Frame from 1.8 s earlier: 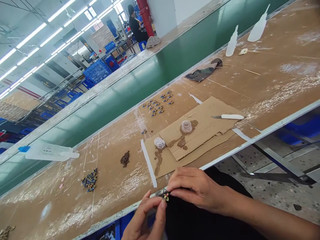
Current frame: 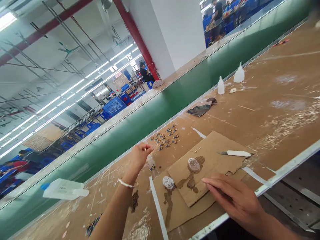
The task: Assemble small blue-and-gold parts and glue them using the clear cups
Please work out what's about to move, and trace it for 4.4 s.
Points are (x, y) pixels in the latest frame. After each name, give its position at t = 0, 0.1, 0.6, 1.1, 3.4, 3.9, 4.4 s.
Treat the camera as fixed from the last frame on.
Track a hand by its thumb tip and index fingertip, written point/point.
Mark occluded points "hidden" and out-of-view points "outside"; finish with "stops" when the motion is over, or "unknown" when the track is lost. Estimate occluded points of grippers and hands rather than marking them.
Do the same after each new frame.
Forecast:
small blue-and-gold part: hidden hidden hidden hidden hidden outside (111, 215)
left hand: (153, 149)/(152, 152) (144, 164)/(144, 168) (133, 203)/(137, 203) (136, 193)/(138, 200) (85, 233)/(81, 233) (87, 238)/(84, 236) (113, 218)/(109, 214)

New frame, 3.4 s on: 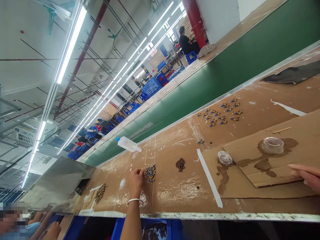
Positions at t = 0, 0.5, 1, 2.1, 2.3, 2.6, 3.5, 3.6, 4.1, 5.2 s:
small blue-and-gold part: hidden (145, 174) (166, 163) (238, 148) (252, 142) (284, 132) (305, 128) (305, 128) (278, 132) (196, 185)
left hand: (144, 170)/(141, 169) (146, 173)/(143, 171) (169, 165)/(164, 162) (243, 146)/(226, 144) (263, 142)/(239, 140) (292, 134)/(270, 132) (312, 130)/(291, 132) (312, 131)/(294, 132) (286, 132)/(263, 131) (196, 188)/(192, 188)

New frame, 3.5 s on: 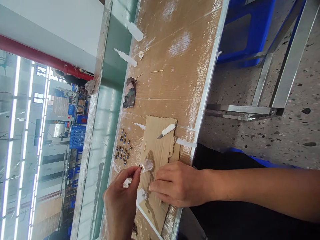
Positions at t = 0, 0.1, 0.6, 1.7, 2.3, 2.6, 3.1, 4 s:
small blue-and-gold part: (141, 167) (140, 166) (134, 181) outside outside outside outside outside
left hand: (140, 171)/(139, 173) (140, 171)/(140, 172) (132, 185)/(128, 186) outside outside outside outside outside
right hand: (156, 192)/(156, 190) (155, 192)/(155, 189) (155, 192)/(154, 189) (159, 236)/(155, 238) (160, 232)/(157, 233) (160, 232)/(158, 231) (161, 233)/(159, 230) outside

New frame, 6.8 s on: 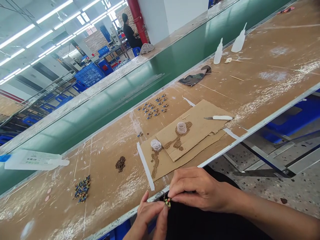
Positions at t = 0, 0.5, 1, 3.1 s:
small blue-and-gold part: (167, 201) (146, 198) (132, 170) hidden
tiny brown ring piece: (167, 199) (145, 195) (132, 168) hidden
right hand: (174, 199)/(171, 200) (185, 177)/(178, 177) (215, 134)/(210, 130) (209, 133)/(206, 129)

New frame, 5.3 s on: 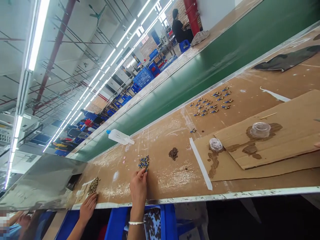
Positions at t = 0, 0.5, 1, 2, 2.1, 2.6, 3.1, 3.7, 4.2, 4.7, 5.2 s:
small blue-and-gold part: hidden hidden (170, 169) (251, 118) (254, 116) (251, 117) (280, 113) (287, 114) (261, 118) (184, 169) (186, 166)
left hand: (143, 167)/(142, 166) (108, 188)/(109, 180) (169, 172)/(165, 170) (257, 115)/(241, 116) (261, 114)/(242, 115) (258, 114)/(240, 116) (284, 113)/(272, 115) (293, 113)/(277, 116) (268, 118)/(248, 117) (184, 170)/(178, 169) (186, 169)/(183, 169)

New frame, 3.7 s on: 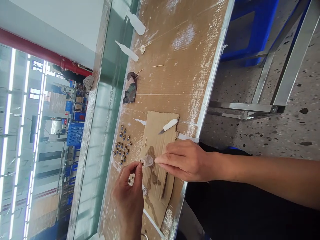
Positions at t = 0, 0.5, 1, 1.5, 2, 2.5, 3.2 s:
small blue-and-gold part: (142, 163) (133, 179) outside outside (146, 239) (146, 238) (147, 237)
left hand: (141, 165)/(141, 166) (131, 184)/(128, 183) outside outside outside outside outside/(149, 239)
right hand: (161, 165)/(158, 161) (163, 164)/(159, 162) (162, 189)/(154, 193) (154, 239)/outside (156, 239)/(151, 238) (154, 239)/(153, 237) (156, 239)/(153, 236)

